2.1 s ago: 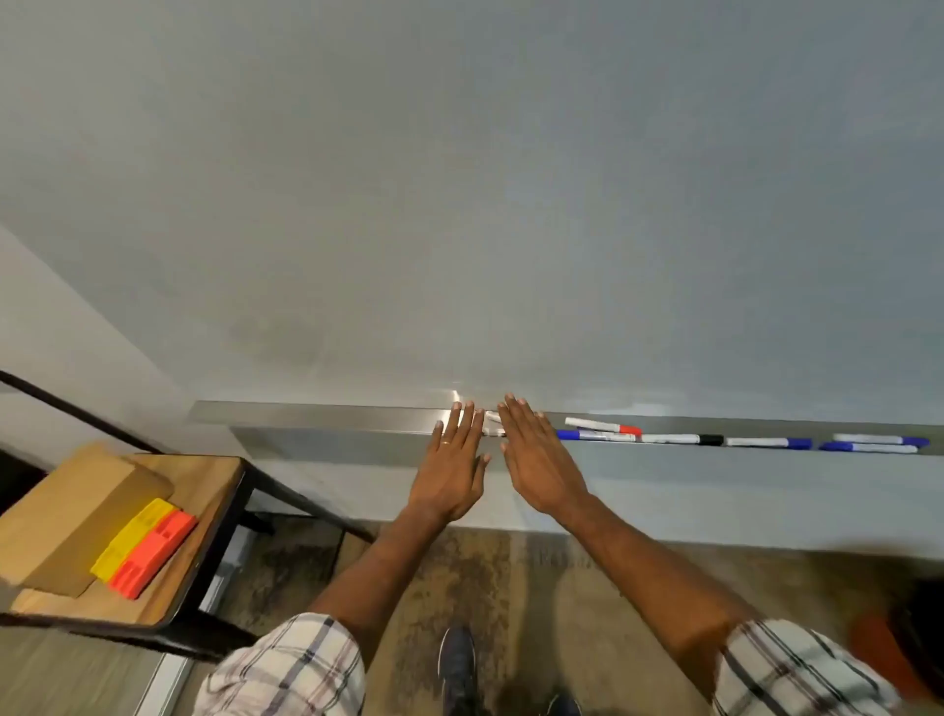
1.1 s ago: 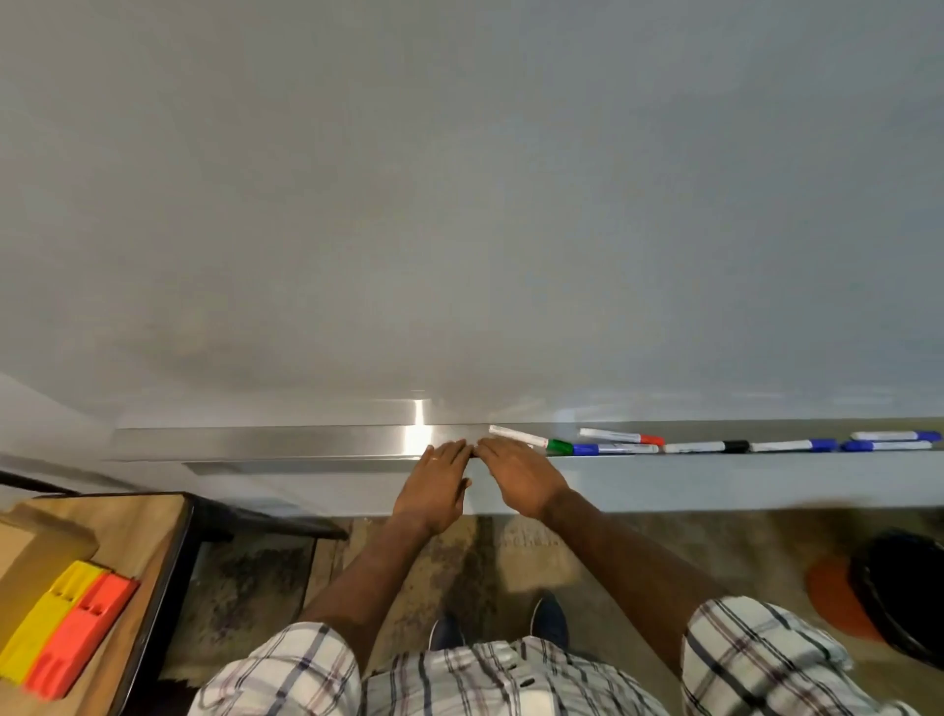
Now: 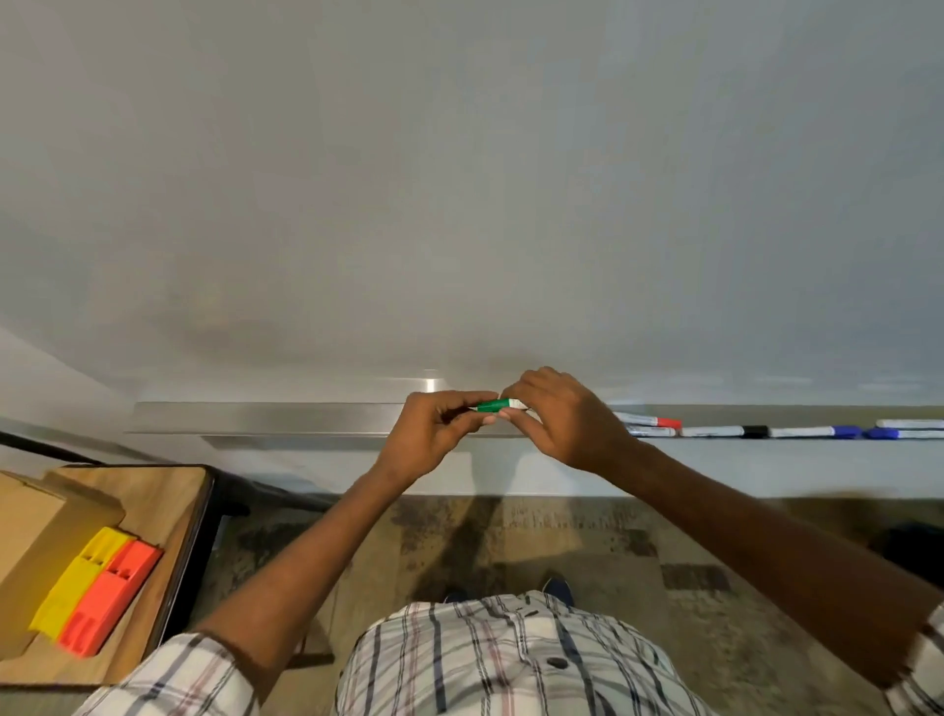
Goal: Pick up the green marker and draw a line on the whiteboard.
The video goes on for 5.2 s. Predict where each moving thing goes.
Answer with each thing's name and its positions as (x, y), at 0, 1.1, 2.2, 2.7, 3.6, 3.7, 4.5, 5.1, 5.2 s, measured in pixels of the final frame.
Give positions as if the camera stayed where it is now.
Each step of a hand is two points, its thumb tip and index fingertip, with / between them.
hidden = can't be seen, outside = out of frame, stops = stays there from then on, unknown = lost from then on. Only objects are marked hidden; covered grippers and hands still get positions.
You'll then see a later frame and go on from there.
green marker with black label: (512, 403) (541, 324) (764, 67) outside outside outside outside outside outside
green marker cap: (491, 406) (510, 321) (437, 56) hidden hidden hidden hidden hidden hidden
left hand: (489, 414)/(492, 392) (518, 332)/(523, 319) (489, 19)/outside unknown
right hand: (508, 407)/(509, 393) (527, 337)/(524, 314) (788, 64)/(792, 21) outside outside outside unknown

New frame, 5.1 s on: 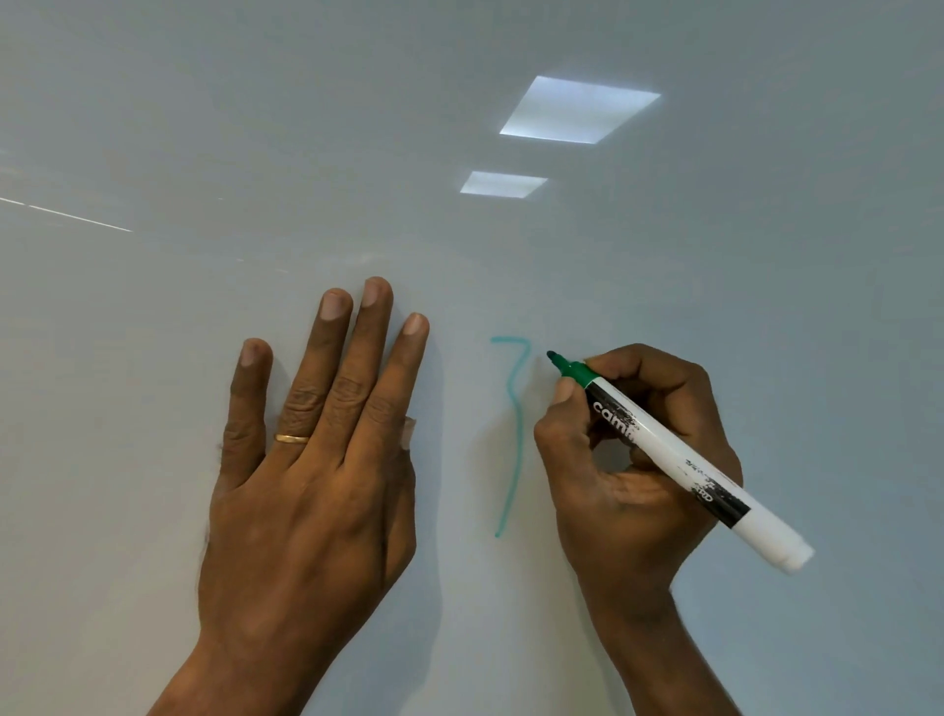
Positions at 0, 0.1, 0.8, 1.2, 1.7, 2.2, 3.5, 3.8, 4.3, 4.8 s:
green marker with black label: (679, 461) (667, 456) (667, 503) (685, 510) (679, 548) (673, 584) (699, 480) (729, 545) (765, 500) (748, 564)
right hand: (566, 379)/(591, 362) (555, 374)/(584, 358) (553, 406)/(580, 386) (568, 421)/(590, 404) unknown

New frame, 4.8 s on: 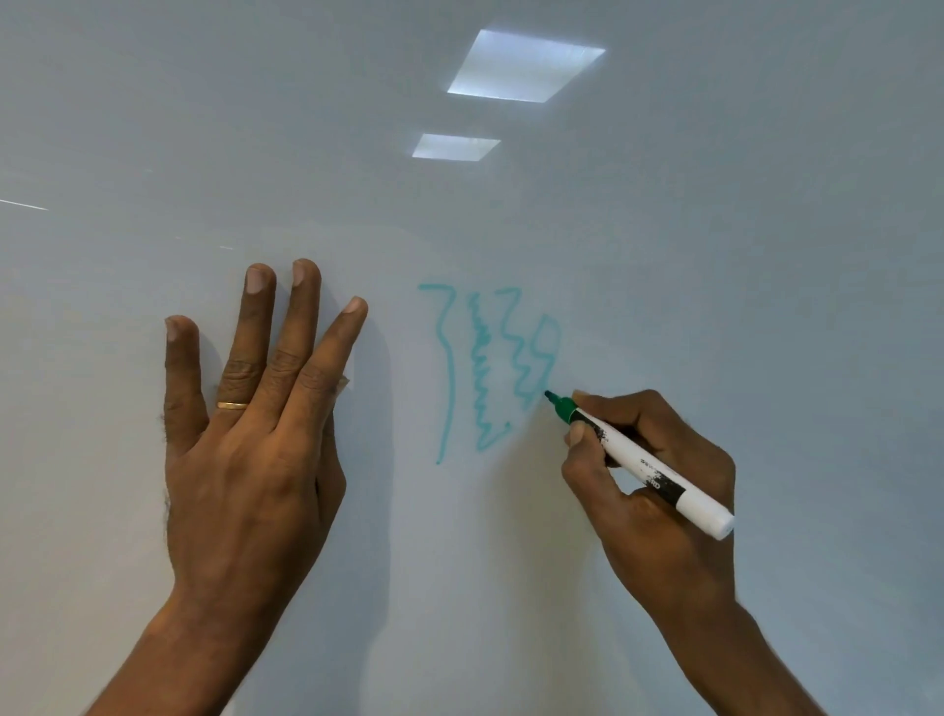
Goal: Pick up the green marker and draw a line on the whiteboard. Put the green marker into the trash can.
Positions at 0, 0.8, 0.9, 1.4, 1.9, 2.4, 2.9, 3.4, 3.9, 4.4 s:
green marker with black label: (640, 464) (583, 598) (548, 636) (564, 548) (581, 581) (621, 593) (611, 666) outside outside outside
green marker cap: hidden hidden hidden hidden hidden hidden (363, 613) (396, 689) outside outside
left hand: (313, 373)/(324, 293) (307, 377)/(318, 297) (306, 378)/(317, 298) (298, 381)/(317, 302) (295, 388)/(306, 308) (292, 515)/(337, 408) (373, 666)/(259, 523) outside/(337, 580) outside/(412, 706) outside
right hand: (576, 431)/(577, 414) (526, 572)/(527, 547) (505, 589)/(506, 559) (510, 527)/(511, 511) (533, 563)/(532, 550) (568, 588)/(575, 567) (599, 687)/(573, 643) outside/(536, 713) outside outside

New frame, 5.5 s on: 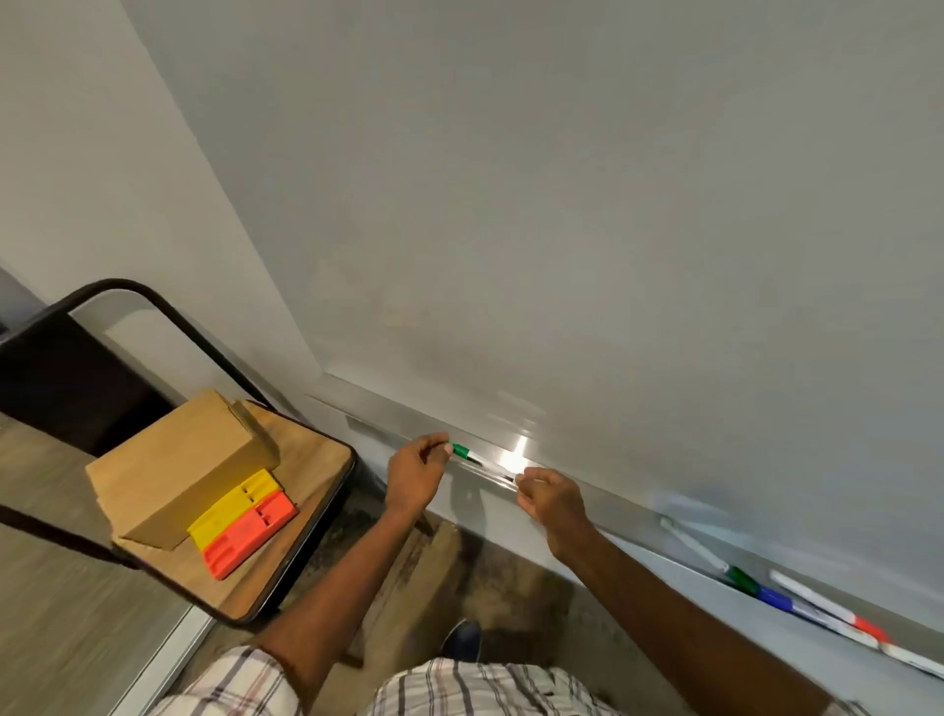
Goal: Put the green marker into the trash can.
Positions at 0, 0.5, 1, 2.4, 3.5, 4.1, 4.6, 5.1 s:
green marker with black label: (487, 465) (460, 458) (451, 455) stops
green marker with red print: (711, 557) (711, 557) (711, 557) (706, 554) (859, 620) outside outside hidden
green marker cap: (460, 450) (436, 447) (421, 442) (421, 442) (421, 442) (421, 442) hidden hidden
green marker cap: (743, 580) (743, 580) (743, 580) hidden (776, 581) (941, 554) outside outside
left hand: (446, 448)/(443, 438) (439, 469)/(431, 436) (449, 495)/(448, 448) (701, 609)/(693, 546) (782, 622)/(795, 571) outside outside unknown
right hand: (515, 483)/(515, 476) (467, 478)/(487, 463) (462, 495)/(487, 462) (723, 605)/(721, 557) (807, 606)/(814, 589) outside outside unknown

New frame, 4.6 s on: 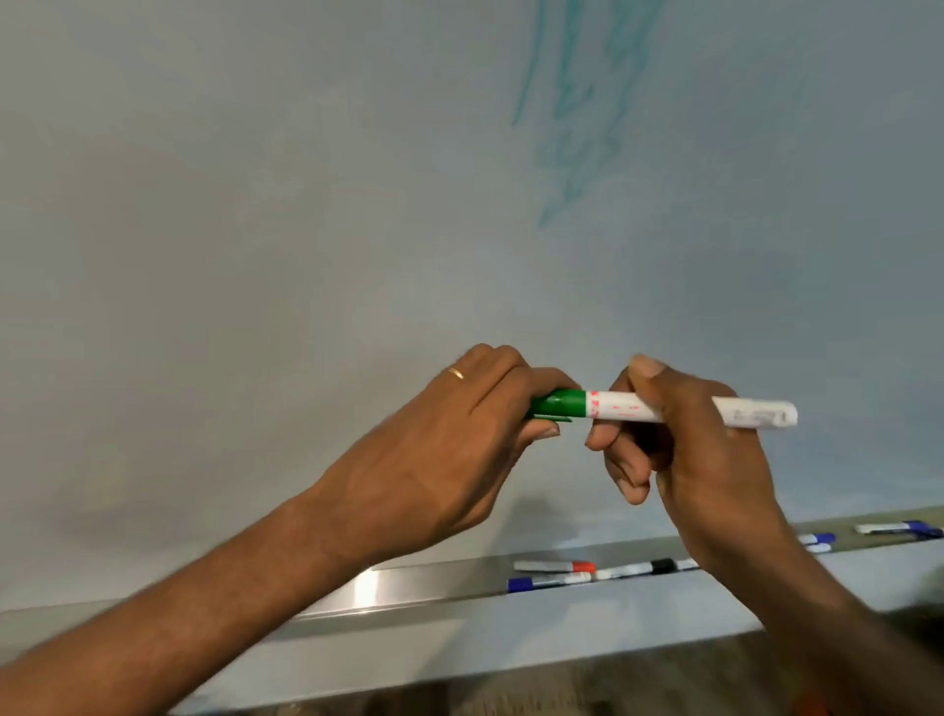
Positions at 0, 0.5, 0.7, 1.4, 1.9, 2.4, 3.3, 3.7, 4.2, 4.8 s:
green marker with red print: (659, 409) (756, 318) (767, 318) (820, 120) (771, 30) (707, 228) (702, 215) (744, 108) (700, 228) (671, 286)
green marker cap: (559, 404) (616, 336) (621, 332) (444, 103) (452, 55) (443, 51) (453, 63) (455, 70) (435, 64) (437, 58)
left hand: (549, 407)/(556, 375) (668, 352)/(635, 362) (685, 339)/(640, 375) (516, 76)/(487, 99) (481, 44)/outside (463, 42)/outside (445, 52)/outside (441, 58)/outside (437, 60)/outside (452, 34)/(447, 15)
right hand: (635, 353)/(593, 429) (726, 278)/(682, 370) (728, 285)/(670, 376) (764, 59)/(759, 60) outside (658, 212)/(677, 194) (658, 192)/(671, 177) (696, 96)/(715, 53) (652, 219)/(668, 180) (621, 265)/(637, 231)

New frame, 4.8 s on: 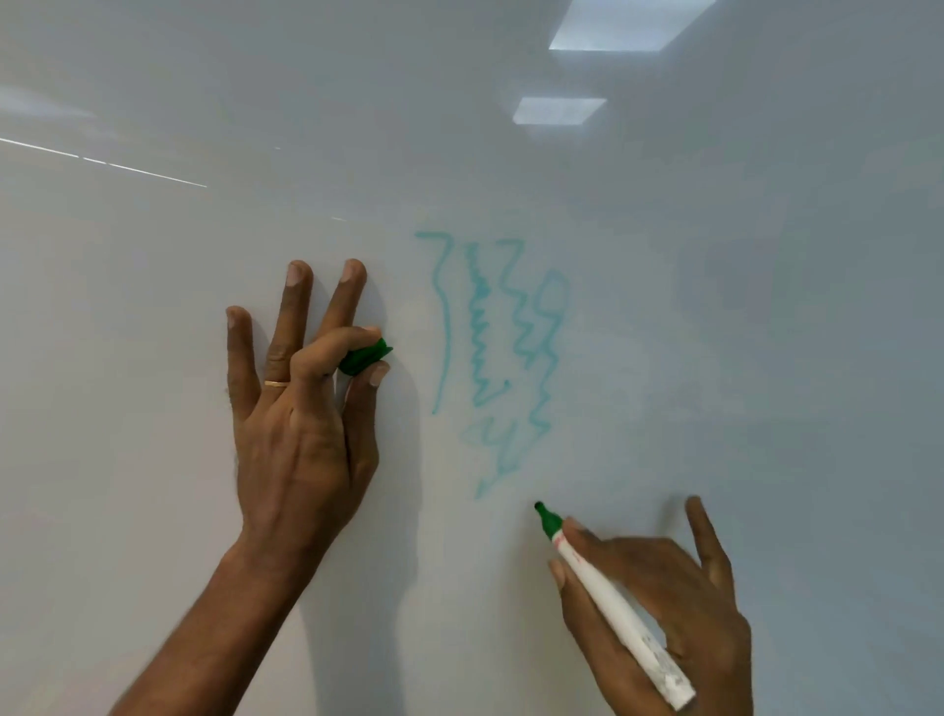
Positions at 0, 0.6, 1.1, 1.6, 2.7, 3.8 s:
green marker with red print: (615, 607) (501, 379) (482, 493) (491, 525) (524, 682) outside
green marker cap: (364, 356) (363, 355) (371, 360) (380, 359) (342, 565) outside
left hand: (364, 352)/(361, 336) (367, 360)/(360, 330) (368, 361)/(369, 337) (365, 367)/(373, 340) (342, 595)/(315, 520) outside
right hand: (566, 553)/(577, 519) (459, 369)/(481, 333) (446, 468)/(468, 447) (461, 522)/(467, 494) (525, 710)/(494, 630) outside

